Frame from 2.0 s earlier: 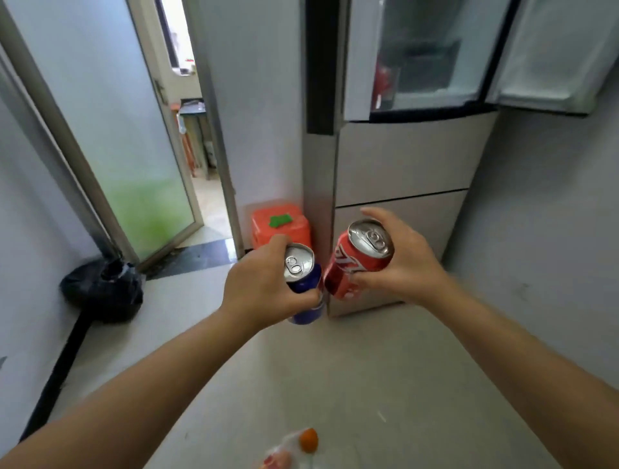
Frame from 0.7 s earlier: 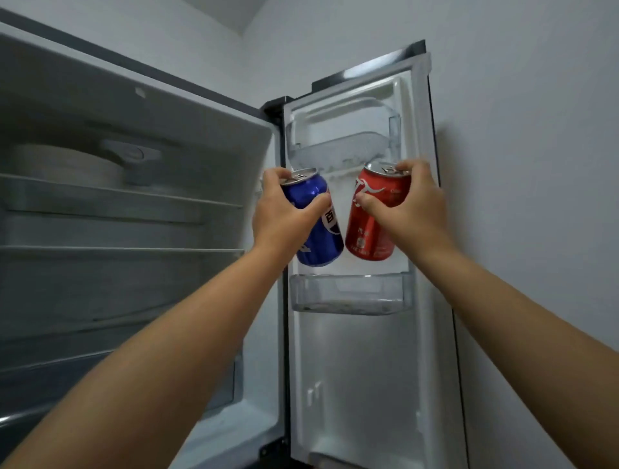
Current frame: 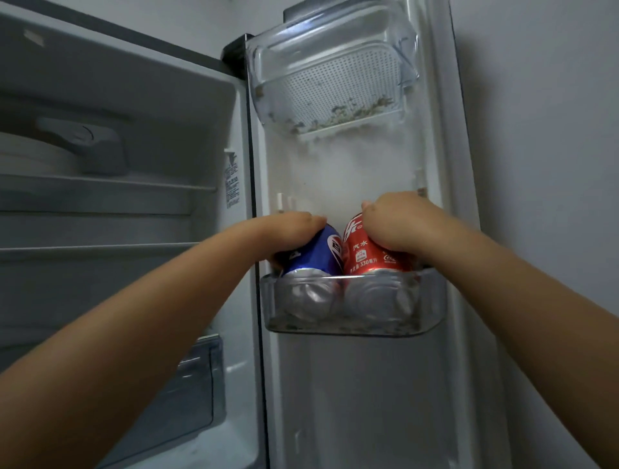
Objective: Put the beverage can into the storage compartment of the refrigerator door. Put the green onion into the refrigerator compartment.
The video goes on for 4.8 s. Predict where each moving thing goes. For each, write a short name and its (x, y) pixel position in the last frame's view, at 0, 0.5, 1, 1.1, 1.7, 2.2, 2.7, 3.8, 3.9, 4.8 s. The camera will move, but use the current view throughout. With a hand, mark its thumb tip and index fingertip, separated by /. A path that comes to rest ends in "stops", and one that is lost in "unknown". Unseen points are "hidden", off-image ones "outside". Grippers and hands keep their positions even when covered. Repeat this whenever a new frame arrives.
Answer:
left hand: (320, 213)/(316, 235) (290, 240)/(290, 252) unknown
right hand: (361, 219)/(364, 213) (355, 219)/(356, 225) unknown

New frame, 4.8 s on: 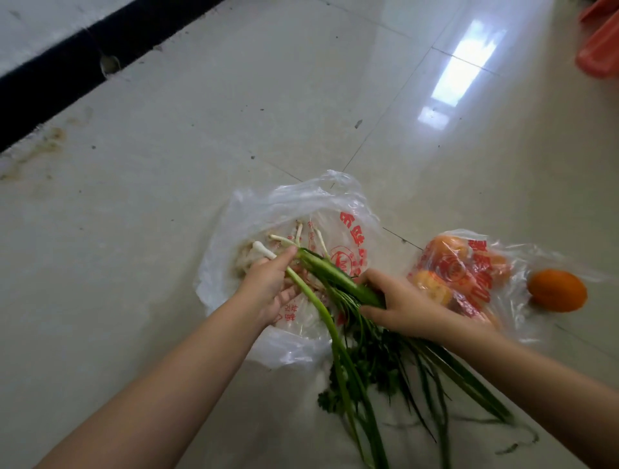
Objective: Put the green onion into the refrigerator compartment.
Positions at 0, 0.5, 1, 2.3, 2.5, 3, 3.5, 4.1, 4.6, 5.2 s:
bunch of thick green onions: (343, 314) (297, 358) (274, 350) hidden hidden hidden hidden hidden hidden hidden
bunch of thin green onions: (350, 311) (344, 297) (342, 281) hidden hidden hidden hidden hidden hidden hidden
left hand: (297, 248)/(298, 255) (267, 264)/(259, 269) (246, 252)/(243, 267) unknown
right hand: (354, 307)/(349, 291) (316, 278)/(330, 261) (324, 282)/(319, 273) unknown

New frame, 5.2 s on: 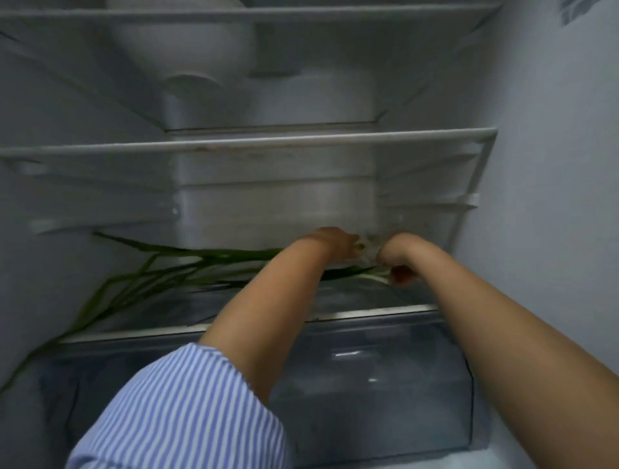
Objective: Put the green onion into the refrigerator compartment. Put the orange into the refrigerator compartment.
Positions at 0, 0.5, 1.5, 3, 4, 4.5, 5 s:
bunch of thick green onions: (227, 257) (236, 345) stops
bunch of thin green onions: (339, 274) (299, 311) stops
clear refrigerator drawer: (319, 392) (319, 392) outside hidden hidden hidden hidden
left hand: (361, 250)/(353, 236) (251, 305)/(249, 302) outside unknown
right hand: (380, 260)/(388, 268) (322, 309)/(329, 314) outside/(388, 412) unknown

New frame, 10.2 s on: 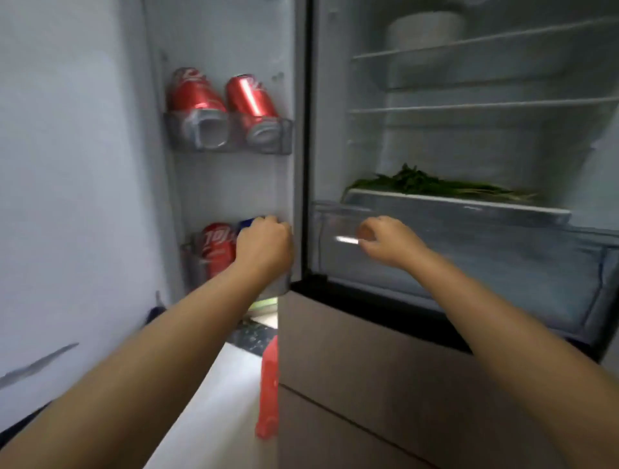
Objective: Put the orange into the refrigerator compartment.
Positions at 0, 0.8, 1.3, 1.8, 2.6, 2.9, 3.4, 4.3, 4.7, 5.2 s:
right hand: (359, 240)/(363, 230) outside outside outside outside outside outside outside outside outside

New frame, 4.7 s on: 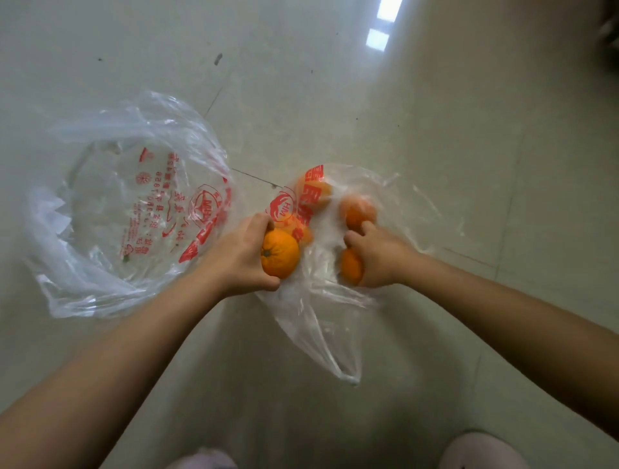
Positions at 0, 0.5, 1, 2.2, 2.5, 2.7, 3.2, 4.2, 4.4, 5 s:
orange: (279, 253) (475, 85) hidden hidden hidden hidden hidden hidden hidden hidden
orange: (355, 265) outside hidden hidden hidden hidden hidden hidden hidden hidden
left hand: (281, 280)/(277, 226) (484, 159)/(461, 10) unknown
right hand: (345, 275)/(344, 242) outside unknown

